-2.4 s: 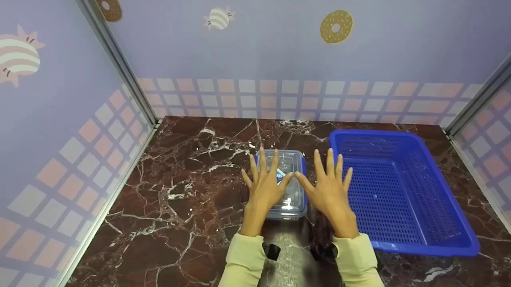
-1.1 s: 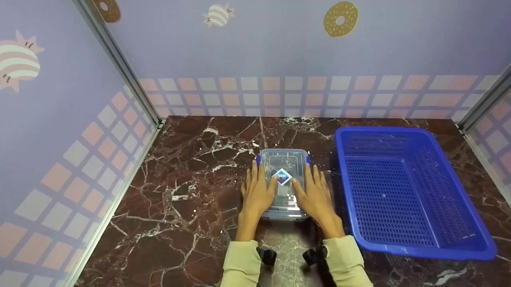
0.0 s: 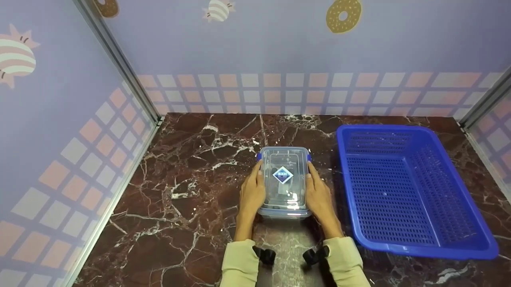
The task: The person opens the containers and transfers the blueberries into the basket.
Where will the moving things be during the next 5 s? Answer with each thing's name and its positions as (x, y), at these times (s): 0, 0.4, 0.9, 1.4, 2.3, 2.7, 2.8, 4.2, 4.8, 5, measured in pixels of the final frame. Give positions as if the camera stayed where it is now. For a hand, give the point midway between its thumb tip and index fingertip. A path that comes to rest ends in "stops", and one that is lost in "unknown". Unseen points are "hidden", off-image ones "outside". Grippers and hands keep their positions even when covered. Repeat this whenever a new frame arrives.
clear plastic lid with blue diamond label: (283, 175) (282, 176) (283, 175) (283, 175) (282, 175) (283, 176) (283, 176) (279, 172) (272, 169) (268, 169)
left hand: (257, 162) (256, 162) (253, 166) (254, 166) (258, 164) (259, 167) (259, 167) (256, 162) (249, 162) (245, 161)
right hand: (306, 165) (307, 165) (308, 165) (313, 170) (307, 167) (305, 169) (304, 169) (302, 165) (296, 164) (293, 165)

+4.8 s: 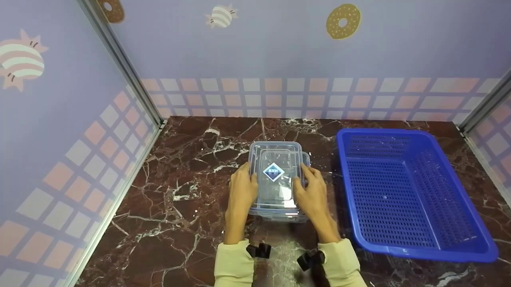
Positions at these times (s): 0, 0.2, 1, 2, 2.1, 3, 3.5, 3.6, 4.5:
clear plastic lid with blue diamond label: (273, 171) (269, 171) (254, 174) (228, 181) (224, 181) (211, 194) (212, 198) stops
left hand: (250, 164) (246, 164) (233, 165) (213, 172) (211, 173) (199, 184) (199, 189) stops
right hand: (297, 166) (293, 167) (277, 174) (249, 181) (246, 182) (228, 198) (227, 202) stops

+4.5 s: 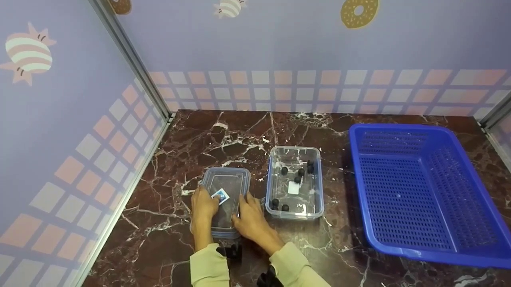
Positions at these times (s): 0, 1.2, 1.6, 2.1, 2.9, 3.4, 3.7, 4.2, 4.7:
left hand: (208, 187) (211, 180) (221, 172) (245, 172) (268, 180) stops
right hand: (235, 201) (224, 194) (235, 184) (258, 174) (278, 180) (280, 189) (279, 193) (278, 198) (278, 201)

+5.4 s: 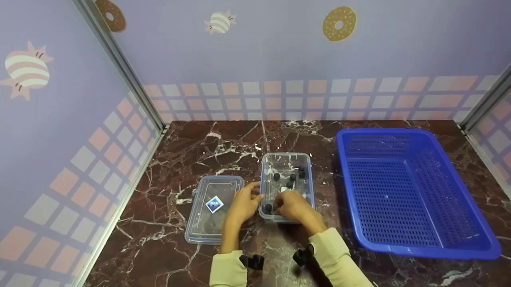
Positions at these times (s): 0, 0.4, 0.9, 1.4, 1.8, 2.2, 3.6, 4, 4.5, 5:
dark blueberry: (277, 211) (277, 210) (278, 204) (280, 198) (282, 193) (287, 187) (329, 167) (339, 165) (349, 162) (358, 161)
right hand: (274, 207) (275, 206) (274, 197) (275, 191) (276, 186) (281, 179) (324, 158) (335, 156) (345, 153) (354, 153)

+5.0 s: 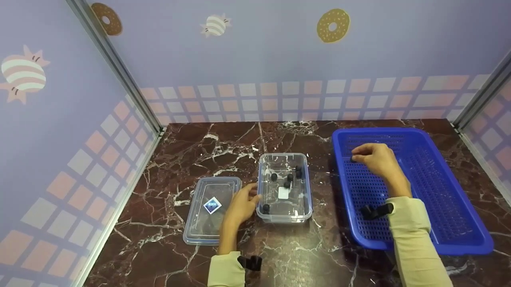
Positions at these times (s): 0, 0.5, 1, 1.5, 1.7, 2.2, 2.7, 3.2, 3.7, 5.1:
dark blueberry: (353, 159) (357, 163) (356, 171) (356, 177) (356, 178) (355, 188) (353, 199) stops
right hand: (350, 152) (353, 156) (351, 163) (353, 170) (353, 171) (352, 170) (353, 159) (347, 148) (329, 141) (273, 180)

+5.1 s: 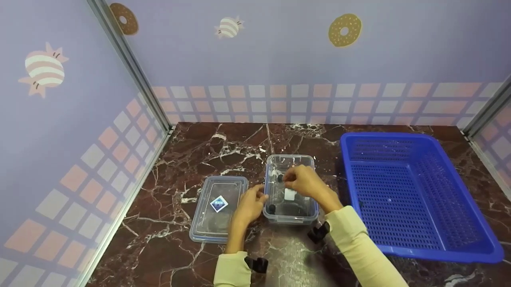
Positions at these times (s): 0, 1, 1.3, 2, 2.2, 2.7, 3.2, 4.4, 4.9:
dark blueberry: (271, 209) (273, 207) (273, 207) (274, 207) (275, 199) (281, 188) (288, 181) (303, 170) (316, 167)
right hand: (280, 181) (268, 200) (267, 203) (269, 202) (272, 195) (276, 183) (284, 175) (300, 165) (313, 161)

